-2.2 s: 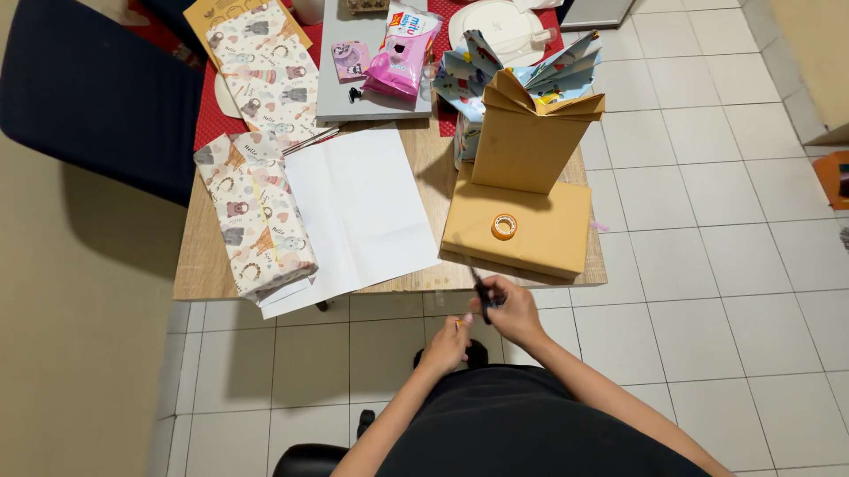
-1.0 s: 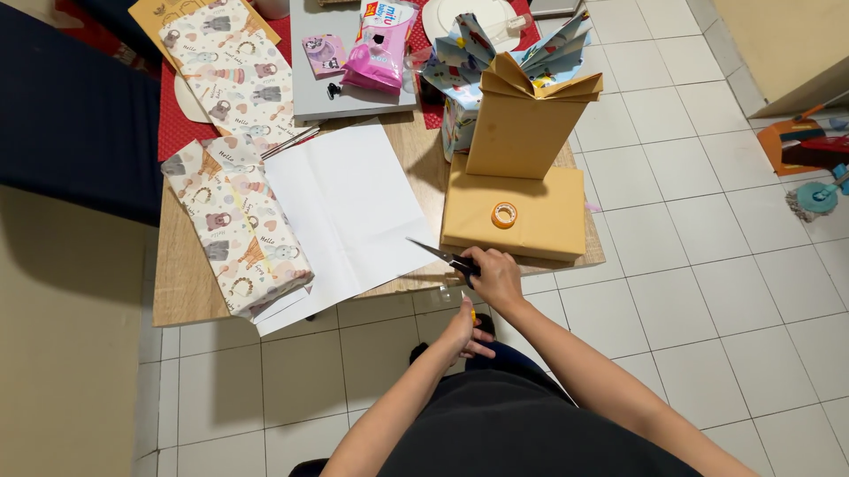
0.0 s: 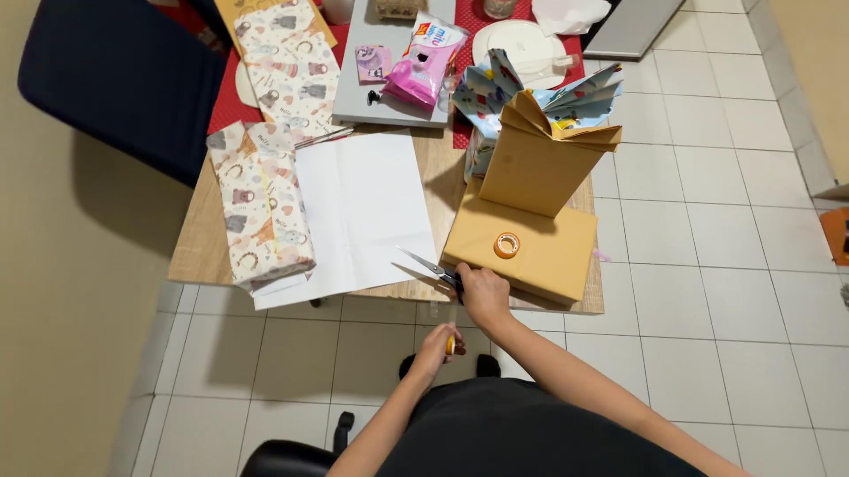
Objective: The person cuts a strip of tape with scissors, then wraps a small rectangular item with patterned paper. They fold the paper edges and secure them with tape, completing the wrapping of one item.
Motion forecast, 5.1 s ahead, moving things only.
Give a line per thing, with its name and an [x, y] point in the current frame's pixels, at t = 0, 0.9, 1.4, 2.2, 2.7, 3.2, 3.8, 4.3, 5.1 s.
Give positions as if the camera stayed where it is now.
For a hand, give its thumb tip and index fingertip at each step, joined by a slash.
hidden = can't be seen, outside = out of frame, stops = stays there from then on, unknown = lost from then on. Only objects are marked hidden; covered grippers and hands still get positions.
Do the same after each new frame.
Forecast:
black-handled scissors: [442, 274] [513, 340] [497, 342] [549, 263] [550, 255] [553, 265] stops
small orange tape roll: [451, 344] [448, 348] [448, 353] [455, 264] [462, 256] [468, 248] stops
left hand: [449, 327]/[457, 339] [448, 333]/[450, 337] [447, 338]/[447, 338] [463, 270]/[452, 258] [484, 254]/[478, 223] [392, 281]/[389, 275] [387, 302]/[387, 305] [390, 295]/[392, 305] [337, 311]/[337, 303]
right hand: [462, 286]/[463, 277] [525, 370]/[535, 349] [509, 371]/[516, 346] [578, 281]/[568, 262] [576, 283]/[578, 278] [552, 306]/[555, 296] [487, 327]/[488, 318] [474, 338]/[475, 330] [356, 302]/[346, 280]

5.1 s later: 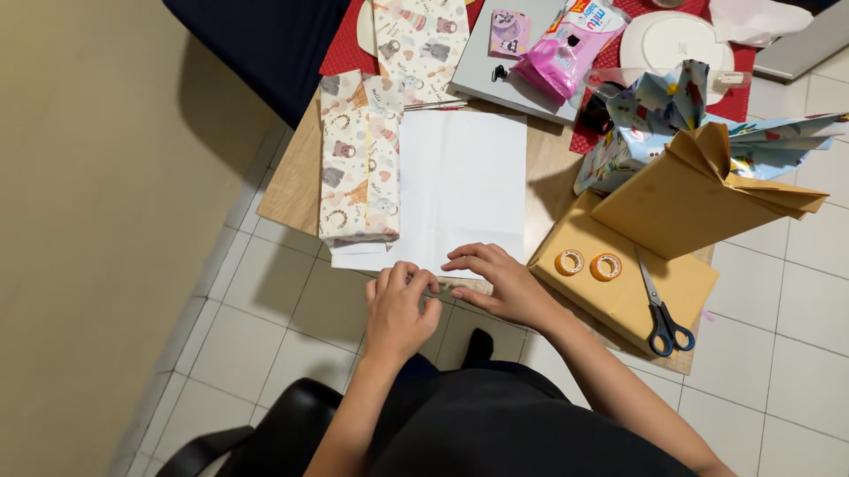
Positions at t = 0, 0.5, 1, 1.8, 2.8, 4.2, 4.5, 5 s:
left hand: [430, 299]/[432, 290] [357, 283]/[375, 265] [333, 250]/[338, 210] [330, 241]/[351, 220] [325, 240]/[345, 217] [324, 241]/[350, 235] [326, 241]/[349, 235] [336, 250]/[346, 236]
right hand: [454, 296]/[448, 269] [399, 272]/[405, 265] [357, 276]/[363, 271] [347, 257]/[350, 255] [342, 244]/[352, 249] [344, 253]/[351, 254] [338, 257]/[349, 262] [346, 252]/[355, 255]

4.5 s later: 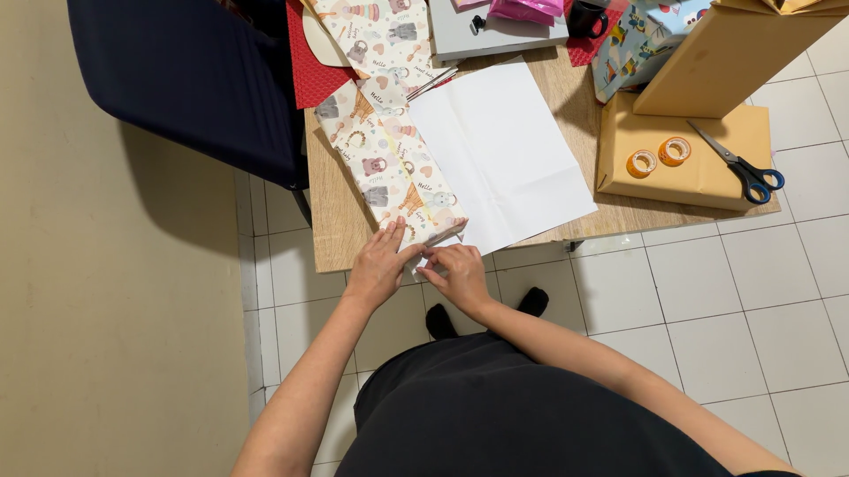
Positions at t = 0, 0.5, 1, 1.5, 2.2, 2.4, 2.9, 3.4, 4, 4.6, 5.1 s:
white paper sheet: [492, 159] [492, 159] [492, 159] [492, 159] [492, 159] [492, 159] [492, 159] [492, 159] [492, 159] [490, 175] [498, 194]
left hand: [398, 262]/[420, 244] [415, 264]/[418, 245] [420, 262]/[412, 250] [418, 259]/[411, 247] [410, 257]/[410, 246] [410, 257]/[411, 247] [402, 267]/[411, 251] [405, 260]/[405, 252] [398, 259]/[400, 255] [403, 272]/[389, 241] [398, 269]/[389, 237]
right hand: [421, 270]/[433, 268] [424, 261]/[434, 260] [423, 257]/[436, 259] [423, 254]/[438, 255] [432, 244]/[454, 242] [435, 244]/[456, 243] [459, 268]/[461, 247] [466, 240]/[458, 224] [469, 243]/[456, 231] [460, 250]/[465, 208] [466, 249]/[458, 213]

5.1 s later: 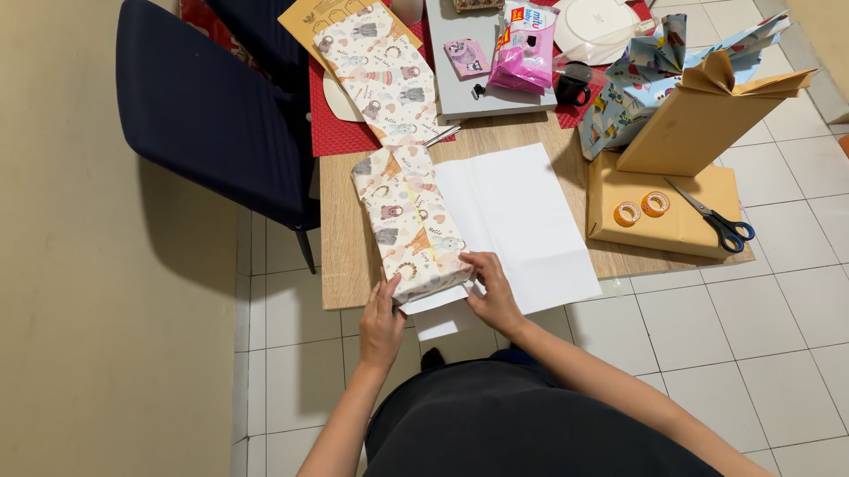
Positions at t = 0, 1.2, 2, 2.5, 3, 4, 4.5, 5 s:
box wrapped in cream patterned paper: [410, 223] [457, 235] [441, 197] [435, 190] [440, 174] [444, 156] stops
white paper sheet: [497, 238] [491, 259] [481, 227] stops
left hand: [402, 308]/[396, 276] [433, 275]/[423, 247] [413, 205]/[408, 209] [397, 193]/[406, 185] [393, 171]/[392, 160] [399, 117]/[408, 112] [398, 117]/[412, 110] [450, 154]/[449, 124]
right hand: [468, 290]/[462, 255] [513, 265]/[512, 236] [488, 200]/[499, 203] [483, 187]/[493, 192] [480, 167]/[487, 158] [476, 127]/[468, 124] [475, 129]/[462, 123] [474, 125]/[462, 117]

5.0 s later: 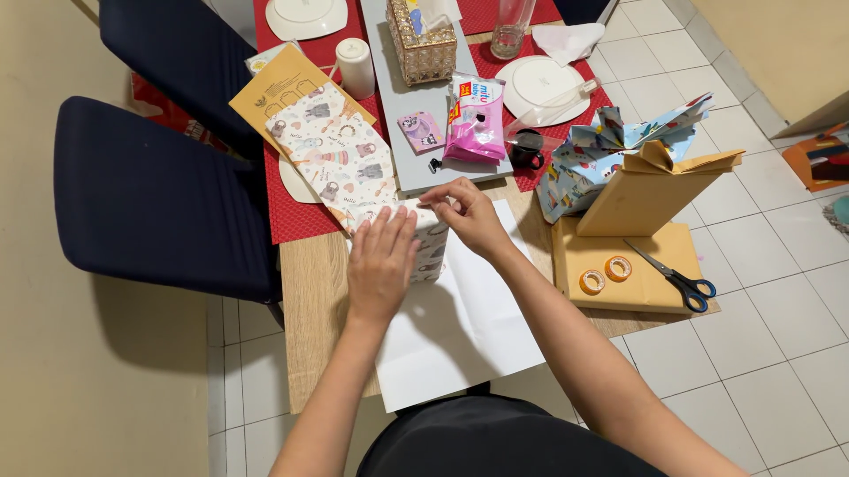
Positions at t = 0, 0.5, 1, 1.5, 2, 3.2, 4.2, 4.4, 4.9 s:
box wrapped in cream patterned paper: [405, 241] [404, 240] [402, 228] [397, 228] [396, 227] [376, 229] [374, 231] stops
left hand: [416, 243]/[412, 215] [395, 233]/[395, 205] [419, 242]/[417, 205] [417, 253]/[411, 211] [417, 253]/[411, 208] [398, 251]/[384, 200] [400, 256]/[386, 203] [401, 258]/[388, 206] [397, 255]/[385, 211]
right hand: [437, 208]/[425, 201] [434, 206]/[423, 200] [481, 231]/[487, 210] [604, 356]/[604, 356] [562, 362]/[567, 362] [541, 364]/[536, 352] [547, 376]/[539, 382] [541, 368]/[537, 374] [543, 341]/[545, 343]

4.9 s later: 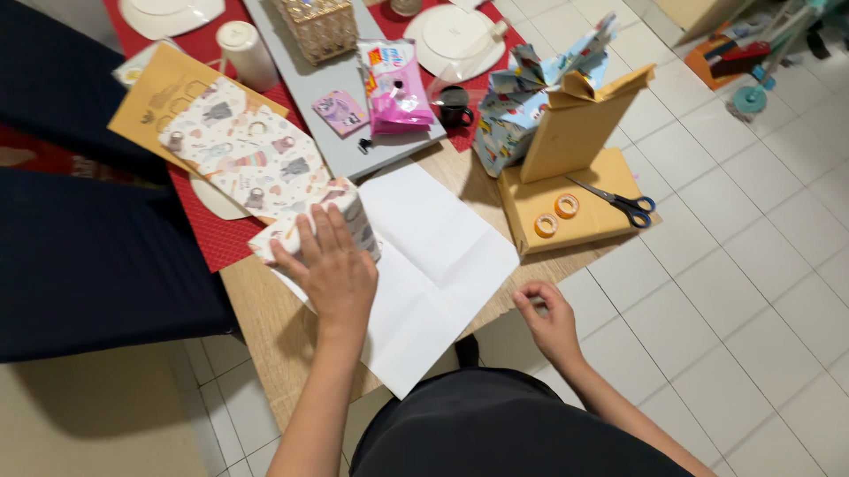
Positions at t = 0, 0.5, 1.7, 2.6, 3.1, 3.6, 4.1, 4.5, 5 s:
box wrapped in cream patterned paper: [318, 232] [319, 234] [319, 238] [318, 241] [311, 236] [313, 237] [311, 238] [316, 238] [307, 247]
left hand: [355, 251]/[329, 209] [348, 252]/[316, 214] [347, 248]/[322, 209] [336, 248]/[316, 207] [338, 248]/[317, 206] [345, 261]/[323, 208] [346, 262]/[320, 208] [344, 259]/[316, 218] [292, 255]/[279, 235]
right hand: [518, 296]/[520, 297] [355, 184]/[360, 192] [337, 187]/[355, 188] [340, 182]/[350, 155] [490, 232]/[492, 228] [531, 320]/[531, 323] [528, 321]/[527, 330] [526, 317]/[520, 319] [531, 325]/[528, 328]

